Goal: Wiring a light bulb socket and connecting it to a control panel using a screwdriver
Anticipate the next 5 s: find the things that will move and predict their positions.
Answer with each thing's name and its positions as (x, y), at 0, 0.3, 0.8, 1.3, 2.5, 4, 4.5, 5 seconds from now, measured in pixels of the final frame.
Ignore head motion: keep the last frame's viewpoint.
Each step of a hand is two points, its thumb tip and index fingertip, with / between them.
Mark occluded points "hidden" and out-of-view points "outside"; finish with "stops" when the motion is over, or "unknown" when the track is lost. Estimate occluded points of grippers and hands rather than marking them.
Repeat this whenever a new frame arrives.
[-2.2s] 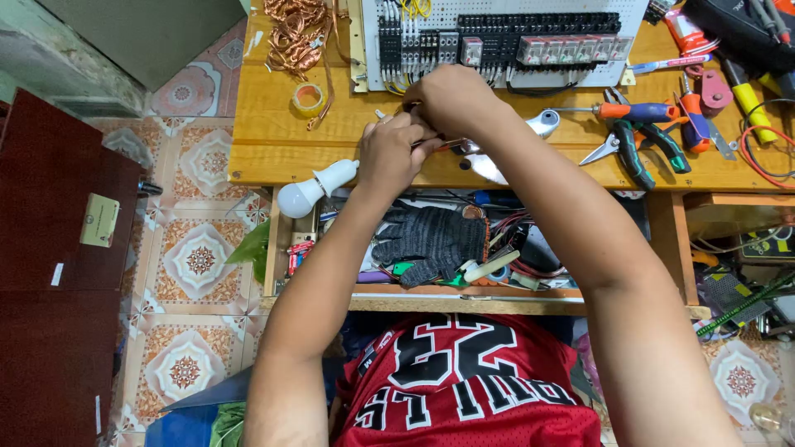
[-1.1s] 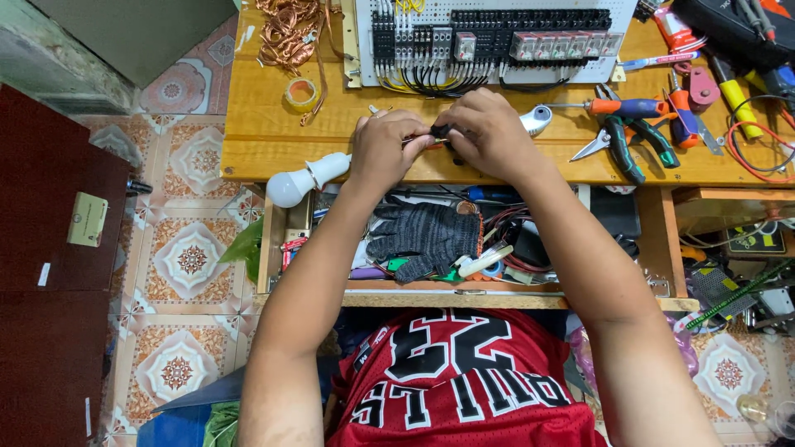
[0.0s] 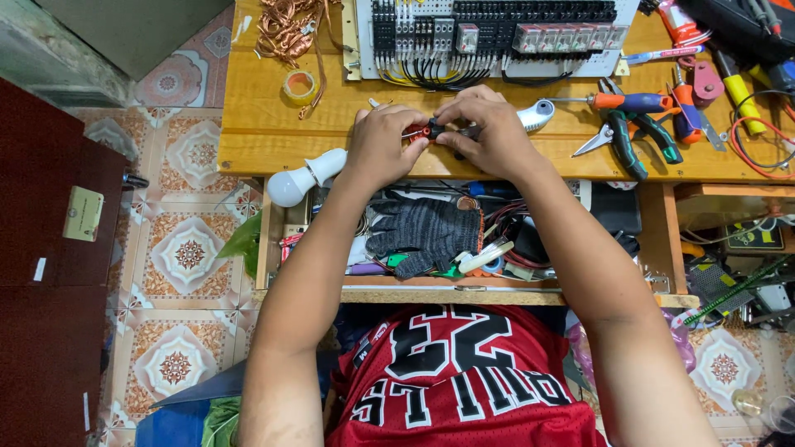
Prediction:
orange and blue screwdriver: (619, 102) (619, 102) (619, 102) (619, 102) (619, 102) (511, 71) (478, 78) (466, 83)
left hand: (423, 142)/(428, 124) (423, 145)/(429, 116) (424, 143)/(430, 114) (423, 144)/(427, 105) (434, 136)/(434, 115) (440, 136)/(432, 113) stops
right hand: (438, 137)/(440, 123) (437, 137)/(436, 122) (438, 137)/(436, 124) (435, 135)/(435, 117) (440, 132)/(440, 120) (498, 74)/(514, 52) (469, 81)/(476, 60) (483, 93)/(453, 76)

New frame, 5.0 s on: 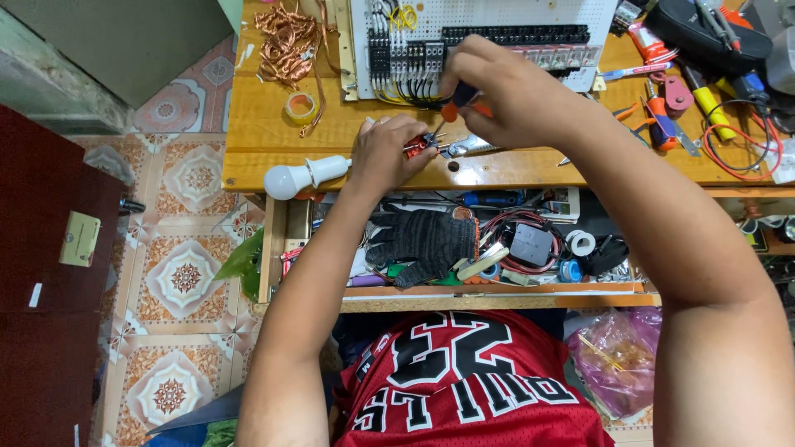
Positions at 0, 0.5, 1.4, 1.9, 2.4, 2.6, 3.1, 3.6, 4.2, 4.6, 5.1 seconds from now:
white light bulb in socket with flexible neck and red plug base: (323, 170) (322, 169) (323, 169) (322, 168) (321, 169) (321, 168) (322, 168) (322, 167) (322, 166) (320, 167) (289, 175)
orange and blue screwdriver: (458, 99) (444, 90) (451, 93) (448, 95) (446, 95) (446, 94) (448, 94) (455, 95) (452, 92) (512, 61) (431, 146)
left hand: (436, 151)/(426, 130) (434, 148)/(424, 131) (434, 149)/(424, 128) (434, 150)/(425, 130) (434, 150)/(424, 134) (434, 149)/(424, 132) (434, 150)/(426, 135) (435, 150)/(427, 136) (435, 150)/(427, 134) (430, 157)/(423, 127) (384, 171)/(377, 123)
right hand: (474, 108)/(446, 93) (414, 98)/(435, 56) (444, 118)/(431, 68) (428, 97)/(446, 57) (439, 99)/(444, 65) (459, 104)/(438, 75) (455, 106)/(450, 74) (459, 109)/(457, 74) (444, 114)/(452, 88) (507, 89)/(505, 72) (426, 162)/(417, 129)

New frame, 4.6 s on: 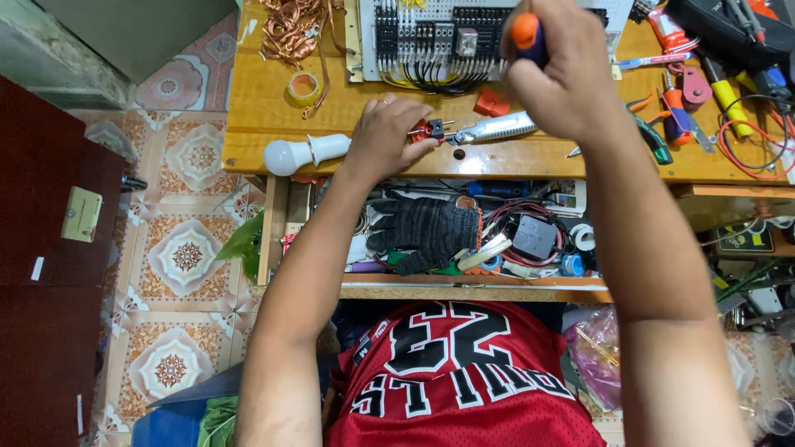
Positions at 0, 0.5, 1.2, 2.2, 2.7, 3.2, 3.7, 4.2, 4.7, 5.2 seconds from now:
white light bulb in socket with flexible neck and red plug base: (323, 149) (290, 156) (282, 149) (316, 142) (308, 146) (311, 144) (305, 144) (311, 144) (311, 136) (312, 134)
orange and blue screwdriver: (527, 42) (437, 131) (438, 130) (503, 77) (448, 121) (450, 121) (457, 112) (437, 128) stops
small white plastic clamp piece: hidden hidden (375, 106) (392, 114) (403, 120) hidden hidden hidden hidden hidden
left hand: (436, 143)/(429, 111) (388, 155)/(382, 104) (364, 102)/(378, 89) (397, 128)/(422, 127) (404, 115)/(404, 113) (406, 120)/(405, 96) (380, 138)/(379, 127) (391, 138)/(391, 119) (400, 124)/(397, 118) (403, 129)/(400, 121)
right hand: (520, 73)/(518, 54) (432, 148)/(423, 113) (426, 144)/(422, 109) (498, 64)/(509, 51) (409, 138)/(409, 111) (432, 126)/(432, 116) (442, 122)/(439, 108) (424, 145)/(418, 122) (423, 145)/(421, 125) (422, 143)/(421, 118)

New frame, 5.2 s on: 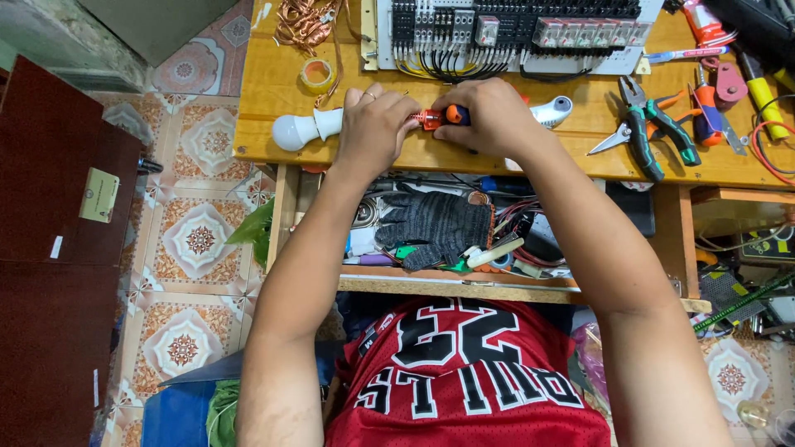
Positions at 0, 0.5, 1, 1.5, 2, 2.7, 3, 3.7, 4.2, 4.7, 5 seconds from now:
orange and blue screwdriver: (456, 114) (452, 113) (461, 110) (506, 89) (473, 100) (450, 125) (561, 47) (503, 65) (480, 72) (483, 71) (490, 72)
left hand: (418, 121)/(416, 112) (418, 125)/(412, 123) (416, 124)/(414, 122) (397, 88)/(403, 79) (407, 94)/(403, 80) (431, 106)/(433, 100) (429, 108)/(437, 100) (440, 122)/(449, 116) (431, 112)/(436, 108) (423, 104)/(423, 103) (428, 109)/(429, 112)
right hand: (438, 136)/(437, 110) (433, 141)/(437, 109) (432, 138)/(436, 92) (498, 111)/(491, 92) (476, 115)/(475, 99) (434, 126)/(435, 116) (526, 29)/(523, 52) (497, 26)/(492, 41) (473, 48)/(466, 56) (469, 57)/(463, 63) (475, 68)/(473, 57)

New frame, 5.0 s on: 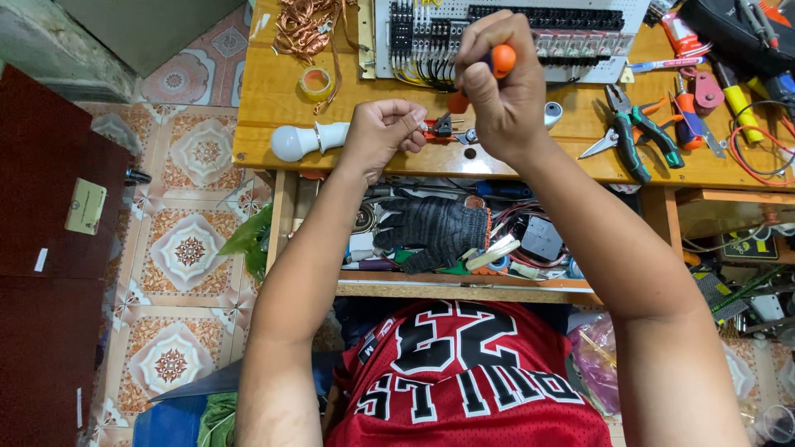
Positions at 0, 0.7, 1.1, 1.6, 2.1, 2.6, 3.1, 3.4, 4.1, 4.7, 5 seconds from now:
orange and blue screwdriver: (489, 70) (474, 72) (464, 90) (472, 76) (468, 92) (463, 110) (463, 107) (463, 107) (475, 100) (468, 99) (460, 98)
right hand: (477, 66)/(472, 57) (456, 72)/(454, 66) (428, 114)/(448, 85) (438, 95)/(461, 64) (435, 120)/(460, 81) (436, 137)/(457, 100) (434, 130)/(457, 94) (434, 133)/(454, 94) (448, 122)/(472, 86) (438, 124)/(457, 91) (432, 123)/(453, 89)

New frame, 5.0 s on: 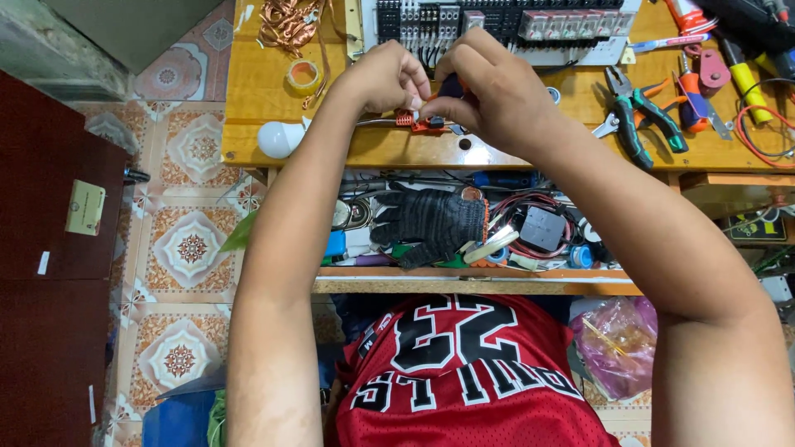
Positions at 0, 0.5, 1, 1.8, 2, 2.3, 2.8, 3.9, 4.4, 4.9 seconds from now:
orange and blue screwdriver: (450, 88) (451, 90) (453, 87) (451, 86) (450, 87) (447, 86) (438, 66) (427, 65) (430, 70) (433, 72)
left hand: (416, 108)/(427, 101) (416, 111)/(429, 99) (416, 110)/(432, 101) (411, 106)/(431, 99) (412, 106)/(430, 99) (419, 109)/(429, 99) (395, 103)/(404, 106) (419, 129)/(419, 109) stops
right hand: (421, 116)/(442, 79) (423, 117)/(444, 80) (423, 116)/(445, 76) (421, 117)/(441, 77) (421, 117)/(441, 77) (419, 119)/(439, 77) (408, 89)/(429, 53) (422, 85)/(413, 54) (407, 81)/(418, 39) (442, 87)/(412, 45)

